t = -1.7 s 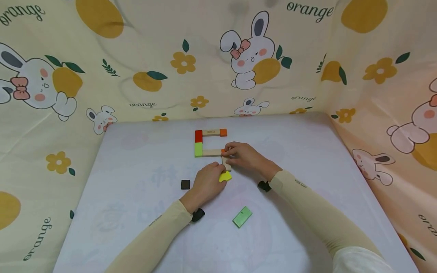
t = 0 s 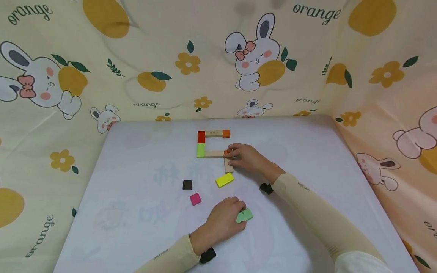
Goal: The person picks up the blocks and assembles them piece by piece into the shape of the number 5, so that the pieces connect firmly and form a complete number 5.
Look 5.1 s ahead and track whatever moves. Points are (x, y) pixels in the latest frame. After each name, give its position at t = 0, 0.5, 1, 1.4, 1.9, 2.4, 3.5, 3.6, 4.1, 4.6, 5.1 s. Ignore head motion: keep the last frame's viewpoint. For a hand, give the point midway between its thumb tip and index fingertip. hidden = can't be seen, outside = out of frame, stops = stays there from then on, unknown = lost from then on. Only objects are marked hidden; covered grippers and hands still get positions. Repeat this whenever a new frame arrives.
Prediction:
green rectangular block: (244, 216) (242, 215) (233, 203) (213, 189) (208, 184) stops
left hand: (249, 217) (247, 217) (239, 204) (220, 188) (215, 186) (214, 186) (214, 185) (214, 185) (214, 181) (195, 180) (193, 185)
right hand: (231, 160) (231, 160) (230, 161) (231, 161) (237, 168) (236, 181) (231, 186) (230, 187) (228, 189) stops

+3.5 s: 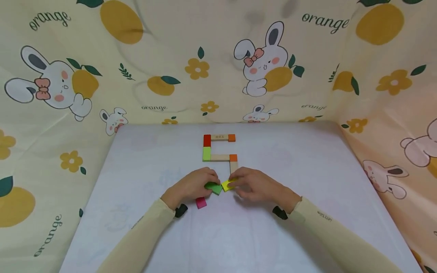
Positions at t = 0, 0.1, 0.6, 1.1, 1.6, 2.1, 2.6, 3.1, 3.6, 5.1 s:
black square block: (193, 188) (193, 188) (193, 188) (193, 188) (193, 187) (193, 187) (195, 183) (200, 177) stops
left hand: (220, 188) (220, 188) (220, 184) (201, 183) (199, 188) (198, 187) (200, 184) (205, 178) (207, 179) (205, 200)

